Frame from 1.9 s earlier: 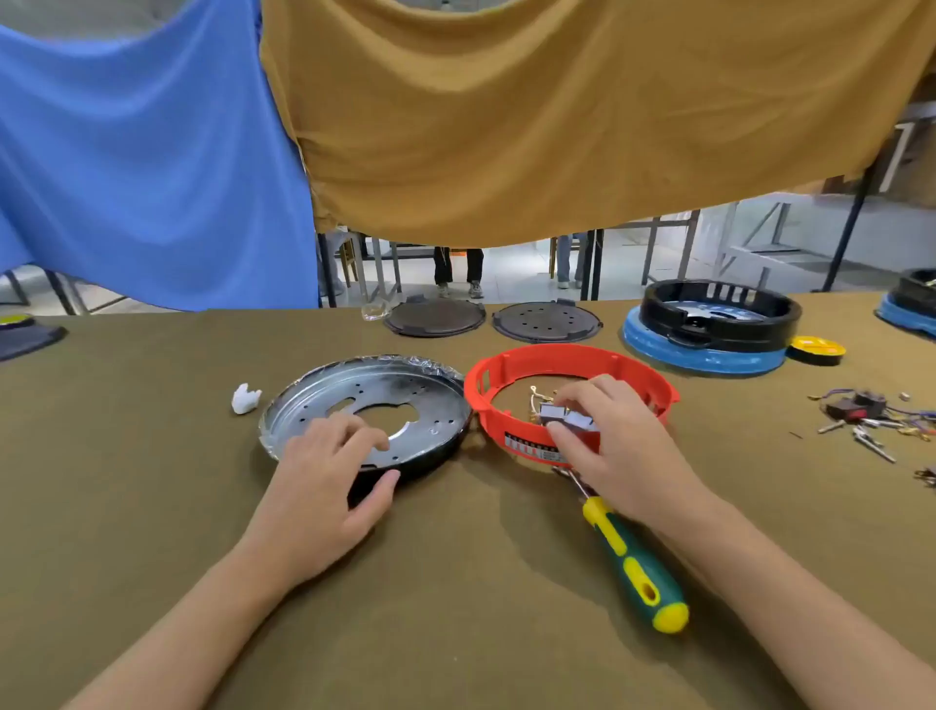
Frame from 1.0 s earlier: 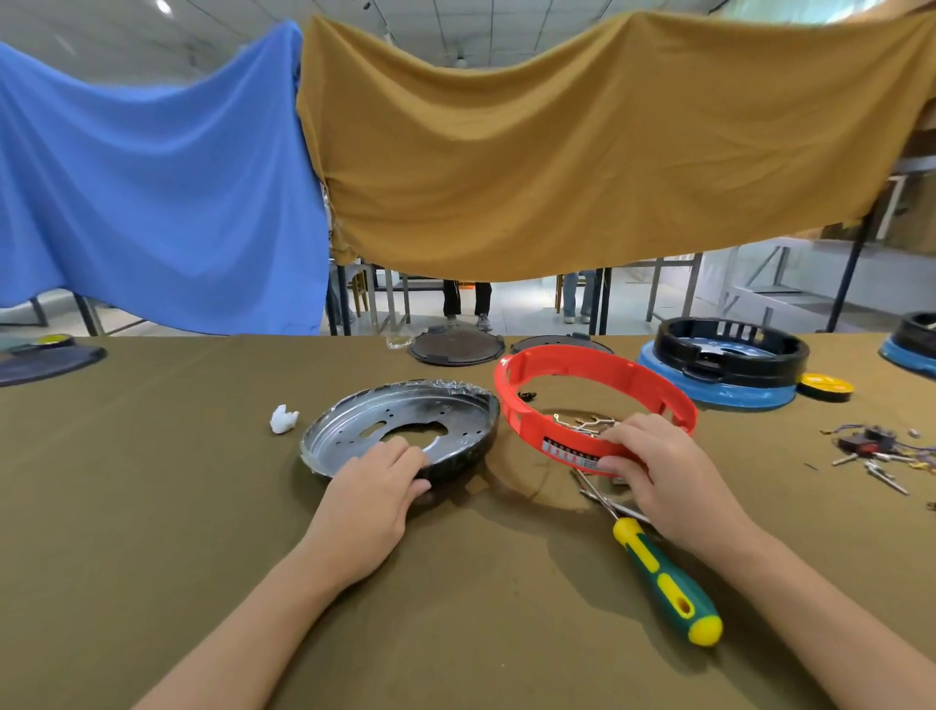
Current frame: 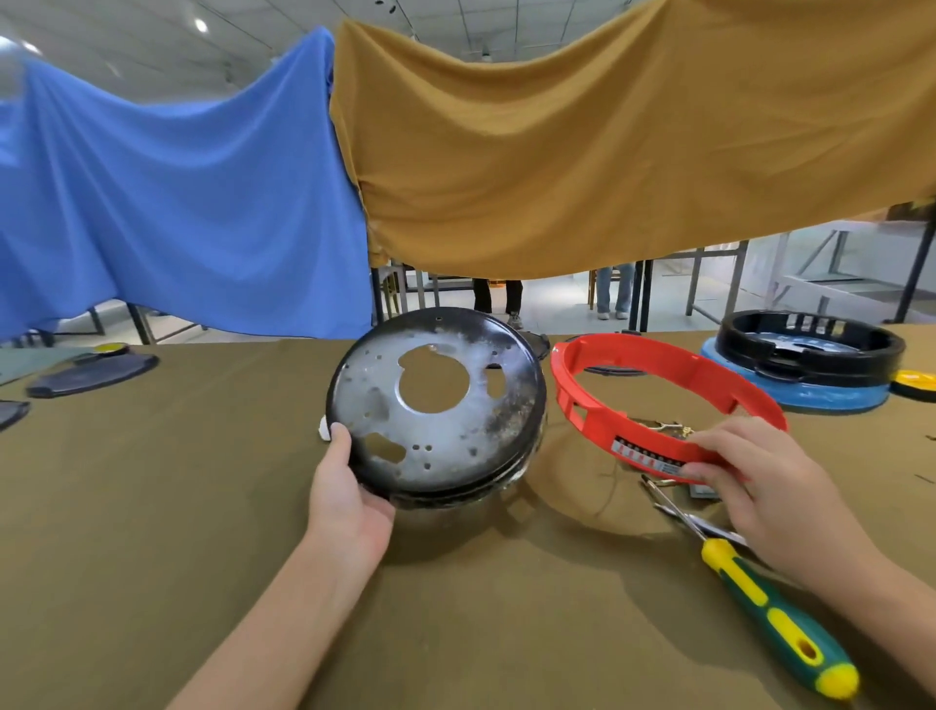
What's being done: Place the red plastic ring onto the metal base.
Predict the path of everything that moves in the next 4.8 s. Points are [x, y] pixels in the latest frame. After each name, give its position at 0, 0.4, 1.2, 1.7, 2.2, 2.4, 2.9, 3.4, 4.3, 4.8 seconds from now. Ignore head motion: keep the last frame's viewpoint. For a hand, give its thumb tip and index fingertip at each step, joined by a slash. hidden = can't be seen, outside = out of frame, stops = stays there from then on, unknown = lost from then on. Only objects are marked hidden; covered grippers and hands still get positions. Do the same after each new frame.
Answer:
red plastic ring: [665, 405] [656, 374] [567, 313] [542, 398] [532, 401] [534, 406] [521, 417] [526, 419] [528, 450] [520, 426]
round metal base: [436, 407] [473, 447] [529, 469] stops
left hand: [347, 415]/[376, 410] [385, 432]/[419, 434] [441, 452]/[413, 507] [448, 387]/[465, 415] [429, 375]/[457, 409] [432, 371]/[448, 412] [408, 392]/[414, 441] [417, 401]/[425, 442] [422, 396]/[447, 402] [431, 414]/[439, 397]
right hand: [698, 474]/[692, 455] [689, 457]/[690, 459] [668, 330]/[649, 337] [654, 365]/[611, 393] [636, 370]/[617, 390] [634, 373]/[620, 394] [625, 392]/[600, 377] [629, 391]/[613, 378] [618, 401]/[618, 432] [639, 382]/[594, 415]

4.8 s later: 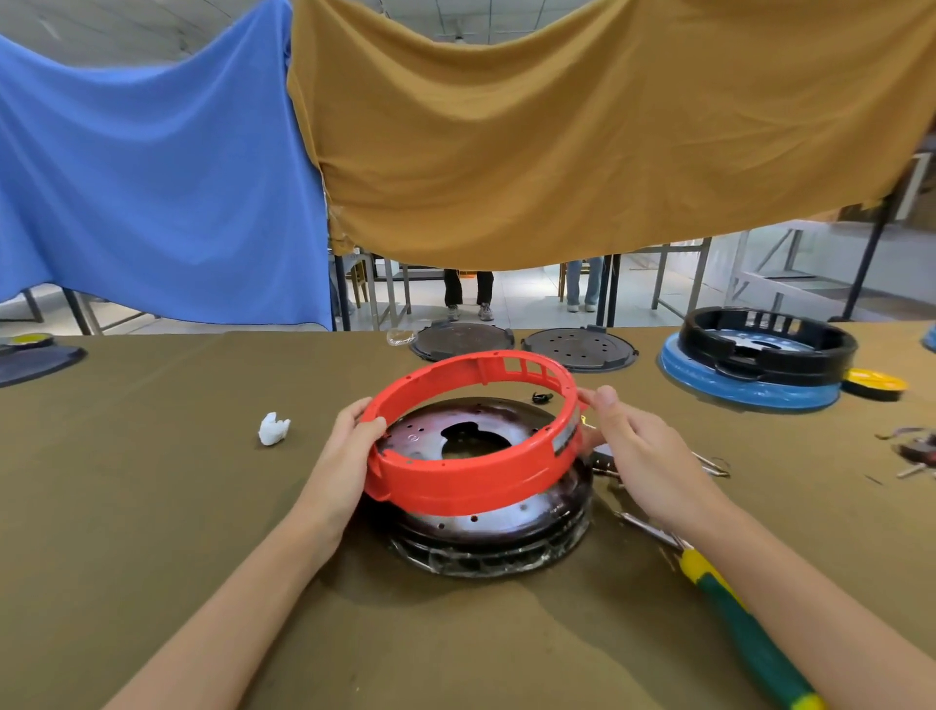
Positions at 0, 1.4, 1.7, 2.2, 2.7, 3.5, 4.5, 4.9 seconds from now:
red plastic ring: [472, 432] [480, 451] [466, 416] [467, 390] [463, 380] [490, 508] [479, 530] [479, 530]
round metal base: [480, 486] [479, 477] [464, 427] [457, 383] [451, 373] [470, 427] [452, 391] [457, 410]
left hand: [377, 418]/[388, 399] [383, 416]/[395, 400] [365, 393]/[361, 371] [365, 407]/[348, 361] [360, 403]/[344, 361] [452, 507]/[450, 458] [396, 478]/[402, 486] [391, 468]/[396, 466]
right hand: [597, 385]/[550, 420] [580, 422]/[566, 426] [573, 410]/[560, 382] [581, 406]/[573, 350] [580, 408]/[572, 349] [592, 386]/[573, 383] [563, 415]/[570, 355] [568, 408]/[555, 406]

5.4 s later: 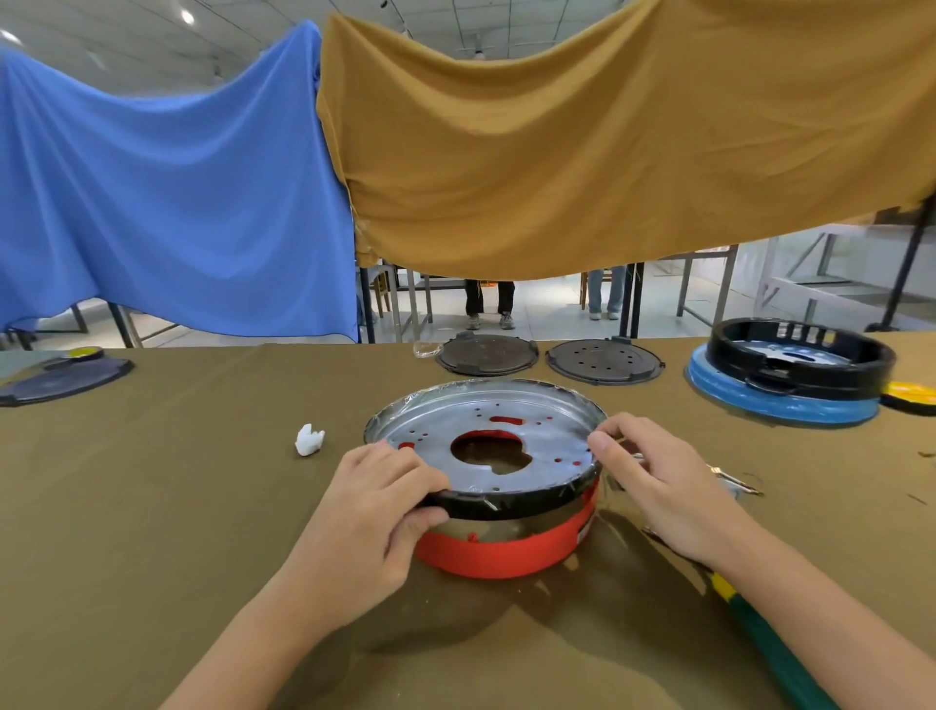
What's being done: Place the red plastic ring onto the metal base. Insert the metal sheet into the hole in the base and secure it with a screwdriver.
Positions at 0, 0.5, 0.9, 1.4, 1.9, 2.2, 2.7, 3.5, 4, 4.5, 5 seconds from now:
round metal base: [487, 447] [492, 458] [488, 455] [483, 457] [488, 452] [492, 454] [486, 453] [486, 453] [486, 453] [485, 453] [516, 363]
small metal screw: hidden hidden [779, 547] [779, 547] [680, 500] [605, 464] [574, 480] [516, 510] [503, 488] [547, 454] [534, 467]
left hand: [439, 501]/[443, 497] [470, 538]/[466, 529] [473, 518]/[462, 520] [486, 536]/[463, 528] [509, 548]/[498, 505] [510, 515]/[506, 482] [523, 514]/[529, 472] [516, 506]/[506, 515] [492, 490]/[510, 505] [467, 532]/[482, 502] [426, 485]/[460, 499]
right hand: [597, 435]/[587, 451] [595, 442]/[593, 459] [675, 393]/[660, 399] [749, 494]/[753, 498] [769, 505]/[765, 506] [602, 455]/[598, 450] [526, 483]/[518, 502] [519, 473]/[513, 521] [510, 494]/[494, 473] [554, 451]/[552, 445] [548, 468]/[543, 472]

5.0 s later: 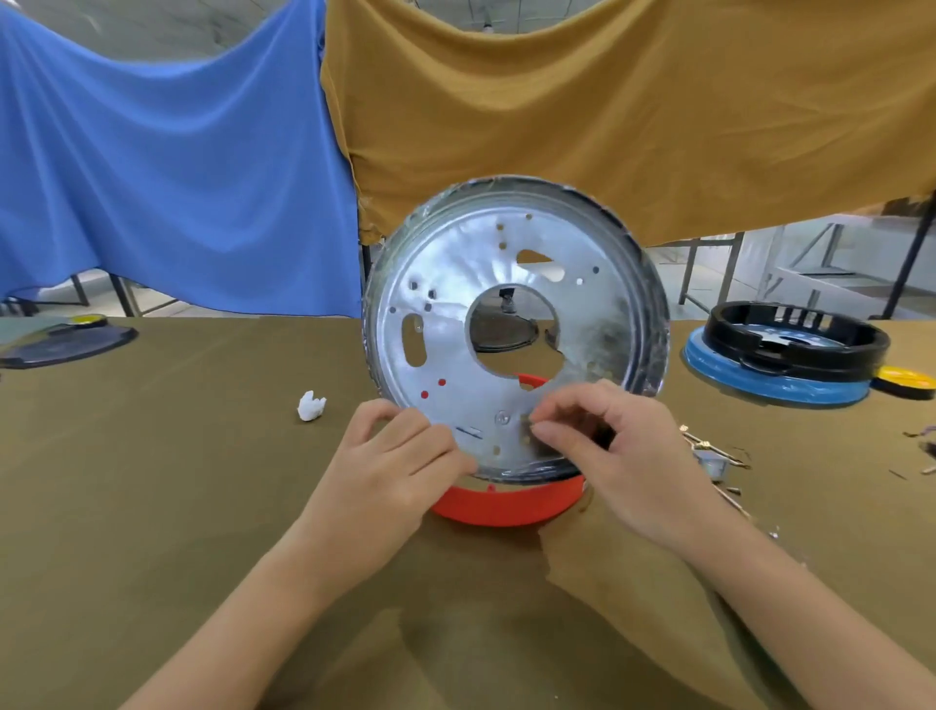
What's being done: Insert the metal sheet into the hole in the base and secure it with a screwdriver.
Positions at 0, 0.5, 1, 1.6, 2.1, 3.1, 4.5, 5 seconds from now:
red plastic ring: [505, 501] [505, 501] [505, 501] [505, 501] [505, 501] [505, 501] [484, 498] [482, 502]
round metal base: [515, 329] [529, 323] [542, 332] [539, 323] [542, 321] [497, 374] [491, 419] [491, 418]
small metal screw: [528, 425] [520, 452] hidden hidden hidden hidden hidden hidden
left hand: [424, 444]/[456, 458] [466, 437]/[477, 462] [478, 450]/[488, 468] [477, 448]/[487, 464] [459, 429]/[477, 455] [436, 411]/[436, 376] [402, 462]/[408, 445] [400, 465]/[408, 446]
right hand: [541, 429]/[536, 432] [533, 449]/[524, 458] [532, 459]/[522, 467] [522, 456]/[534, 449] [522, 453]/[516, 457] [513, 451]/[509, 445] [506, 477]/[505, 481] [505, 479]/[504, 483]

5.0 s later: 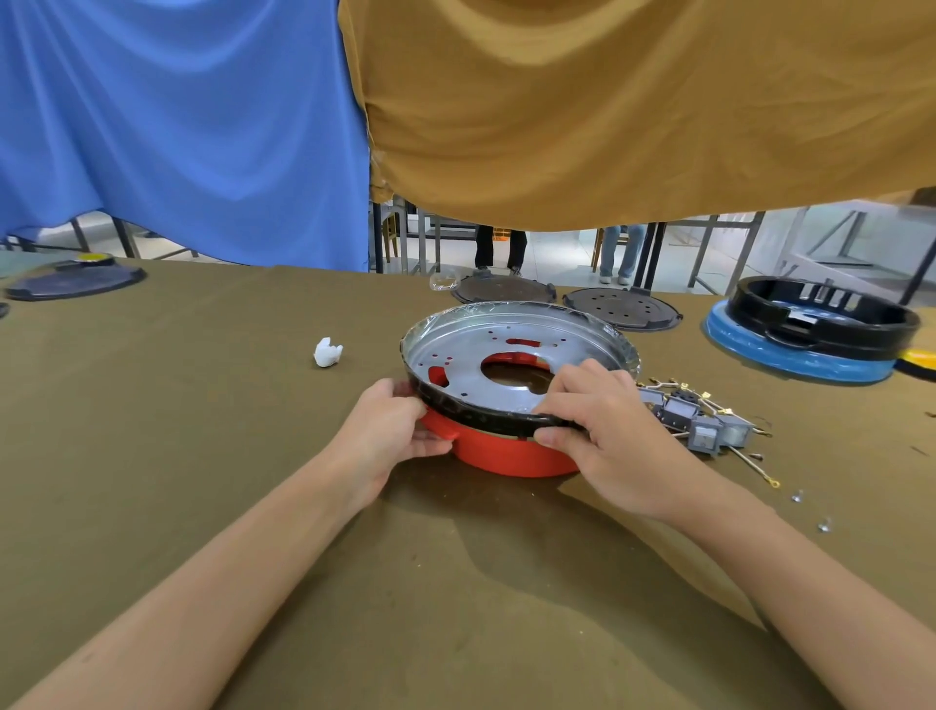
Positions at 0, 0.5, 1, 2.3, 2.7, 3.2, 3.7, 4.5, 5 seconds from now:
red plastic ring: [505, 451] [505, 452] [512, 456] [538, 436] [538, 436] [538, 436] [538, 436] [511, 425] [543, 453]
green and yellow screwdriver: hidden hidden hidden [849, 548] [849, 548] [849, 548] [802, 544] [650, 349] [715, 402]
left hand: [421, 412]/[429, 394] [421, 421]/[435, 402] [416, 414]/[402, 400] [486, 448]/[487, 433] [461, 436]/[467, 420] [444, 424]/[450, 409] [432, 363]/[396, 314] [436, 379]/[436, 366] [424, 377]/[429, 375]
right hand: [532, 427]/[530, 432] [537, 438]/[528, 441] [534, 446]/[522, 441] [577, 452]/[565, 425] [545, 444]/[542, 428] [633, 346]/[640, 362] [709, 517]/[752, 510] [592, 373]/[613, 367] [623, 390]/[634, 409]

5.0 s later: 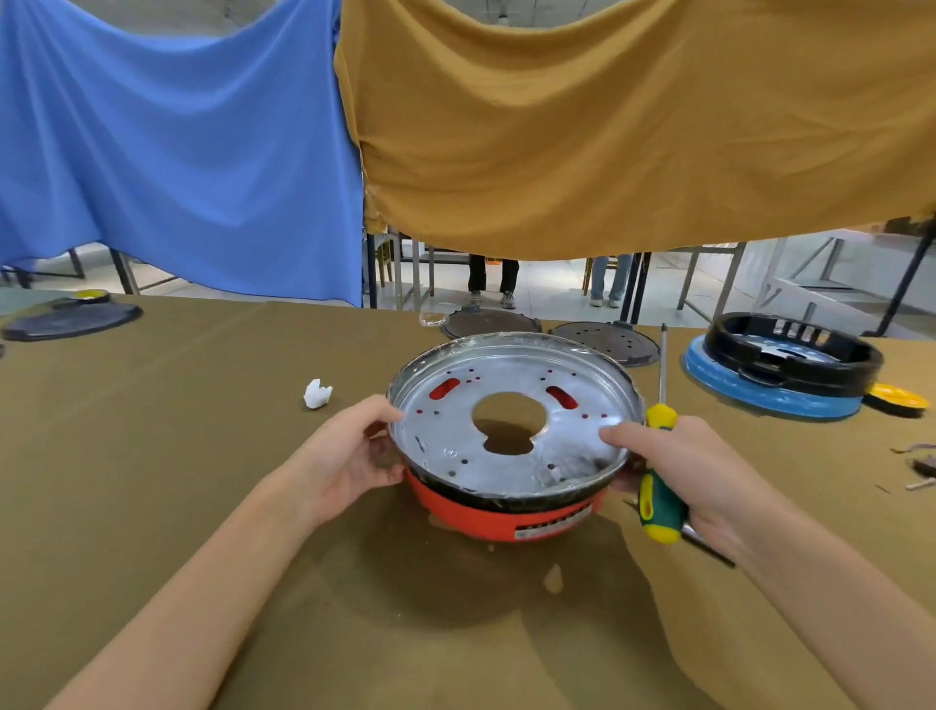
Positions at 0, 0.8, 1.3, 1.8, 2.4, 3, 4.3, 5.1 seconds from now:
red plastic ring: [505, 517] [524, 550] [512, 545] [511, 549] [509, 551] [507, 552] [534, 540] [530, 540]
round metal base: [513, 420] [527, 451] stops
green and yellow screwdriver: [661, 466] [665, 432] [470, 429] [458, 435] [456, 437] [471, 448] [546, 332] [524, 337]
left hand: [406, 425]/[411, 424] [422, 434]/[436, 430] [419, 437]/[431, 434] [416, 440]/[434, 439] [412, 448]/[440, 444] [413, 452]/[439, 439] [419, 437]/[443, 424] [422, 441]/[443, 427]
right hand: [594, 437]/[607, 453] [590, 414]/[618, 412] [434, 473]/[451, 449] [429, 464]/[441, 456] [431, 467]/[441, 457] [428, 458]/[445, 457] [547, 284]/[562, 294] [532, 286]/[546, 300]

